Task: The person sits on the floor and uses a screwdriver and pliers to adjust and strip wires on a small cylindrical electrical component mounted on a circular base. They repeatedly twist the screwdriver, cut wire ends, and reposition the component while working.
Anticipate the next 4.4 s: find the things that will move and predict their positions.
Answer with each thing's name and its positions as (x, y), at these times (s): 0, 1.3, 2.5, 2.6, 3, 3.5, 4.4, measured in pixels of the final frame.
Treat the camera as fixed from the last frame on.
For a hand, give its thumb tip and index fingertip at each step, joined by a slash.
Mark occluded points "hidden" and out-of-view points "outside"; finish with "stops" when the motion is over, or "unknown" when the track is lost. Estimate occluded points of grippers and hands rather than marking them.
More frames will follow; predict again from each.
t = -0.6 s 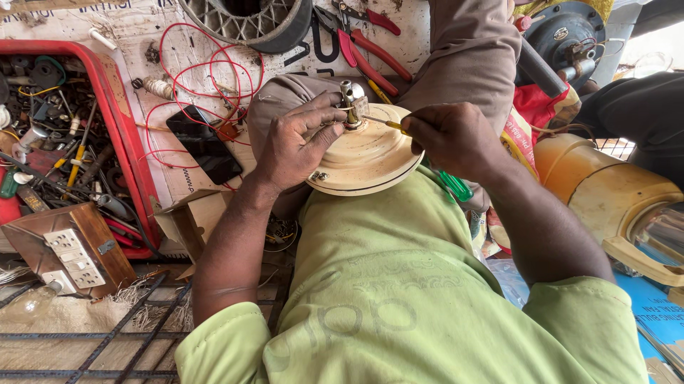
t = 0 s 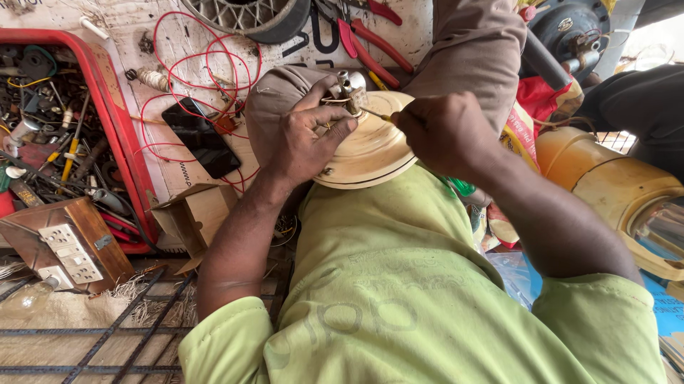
cream round fan motor with metal shaft: (361, 138) (372, 128) stops
right hand: (396, 117)/(410, 130) (396, 117)/(401, 111) (400, 123)/(411, 140) (395, 120)/(412, 137) (394, 119)/(409, 133) (394, 122)/(413, 138) (400, 114)/(406, 116)

